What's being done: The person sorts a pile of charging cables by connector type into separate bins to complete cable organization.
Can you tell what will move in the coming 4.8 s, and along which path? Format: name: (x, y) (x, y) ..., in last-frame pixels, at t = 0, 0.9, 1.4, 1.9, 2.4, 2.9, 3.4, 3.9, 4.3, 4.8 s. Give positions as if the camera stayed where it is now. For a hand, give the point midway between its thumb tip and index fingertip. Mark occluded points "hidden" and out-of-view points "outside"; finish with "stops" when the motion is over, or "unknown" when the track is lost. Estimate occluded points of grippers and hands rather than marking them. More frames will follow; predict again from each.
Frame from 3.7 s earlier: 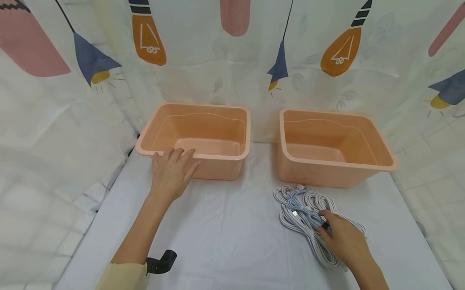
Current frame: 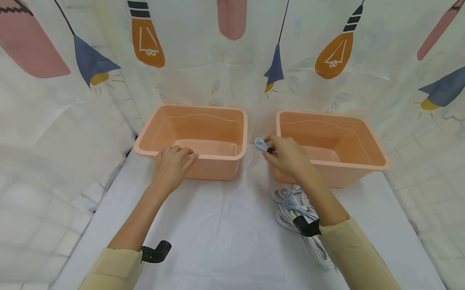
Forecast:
light blue coiled cable with black strap: (270, 150) (250, 137) (243, 133) (238, 128) (231, 127) (226, 122) (222, 147) stops
right hand: (258, 148) (240, 136) (232, 132) (227, 127) (220, 126) (216, 119) (218, 108) (225, 118) (236, 127) (249, 141)

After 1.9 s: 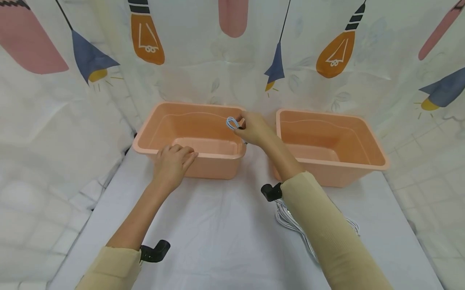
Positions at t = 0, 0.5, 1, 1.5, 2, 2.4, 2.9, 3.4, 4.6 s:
light blue coiled cable with black strap: (238, 127) (231, 126) (226, 120) (222, 146) stops
right hand: (227, 126) (220, 124) (217, 118) (218, 106) (226, 117) (236, 125) (249, 140) (259, 155) (278, 192)

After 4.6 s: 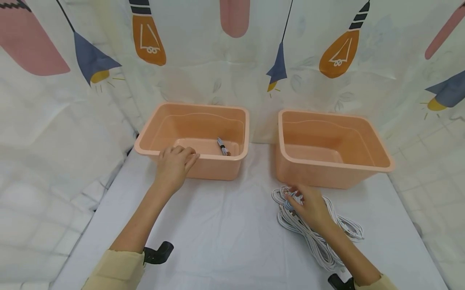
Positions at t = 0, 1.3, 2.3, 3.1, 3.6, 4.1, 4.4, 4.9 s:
light blue coiled cable: (294, 207) (297, 205) (290, 197) (278, 182) (271, 171) (265, 160) (261, 153) (256, 142)
right hand: (280, 194) (285, 206) (279, 198) (267, 183) (260, 172) (254, 161) (250, 152) (245, 141)

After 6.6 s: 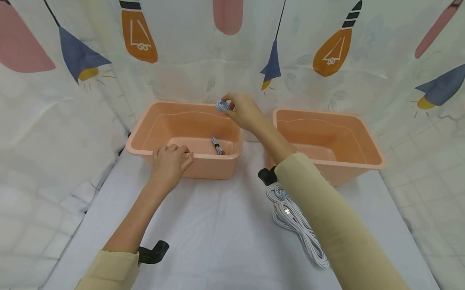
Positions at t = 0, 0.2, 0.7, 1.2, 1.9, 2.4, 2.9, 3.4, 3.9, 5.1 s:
light blue coiled cable: (225, 107) (222, 105) (221, 96) (222, 147) stops
right hand: (214, 106) (212, 103) (211, 93) (215, 99) (225, 115) (233, 125) (245, 137) (256, 152) (263, 166) (276, 193)

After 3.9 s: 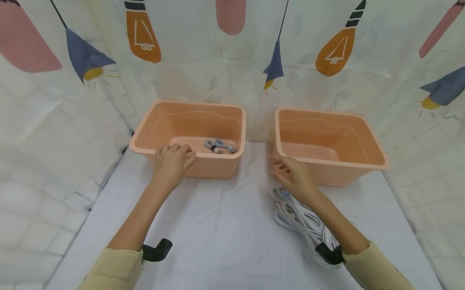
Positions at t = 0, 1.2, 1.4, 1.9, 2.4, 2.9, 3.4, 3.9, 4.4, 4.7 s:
pale blue bundled cable: (292, 191) (292, 191) (293, 193) (293, 193) (292, 193) (286, 194) (283, 196) (279, 193) (274, 189) (271, 183)
right hand: (265, 166) (278, 193) (277, 195) (280, 196) (279, 196) (274, 195) (270, 194) (265, 190) (260, 185) (257, 178)

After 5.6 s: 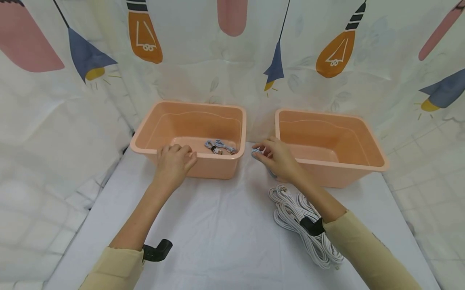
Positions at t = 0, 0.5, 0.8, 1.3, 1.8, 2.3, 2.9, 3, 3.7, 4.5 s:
pale blue bundled cable: (264, 162) (258, 151) (253, 141) (241, 129) (235, 121) (231, 116) (226, 139) stops
left hand: (184, 156) (184, 156) (184, 156) (184, 157) (184, 156) (184, 156) (184, 156) (184, 155) (193, 150) (214, 151)
right hand: (246, 152) (240, 138) (235, 128) (223, 117) (217, 109) (214, 102) (220, 101) (222, 103) (240, 117) (259, 140)

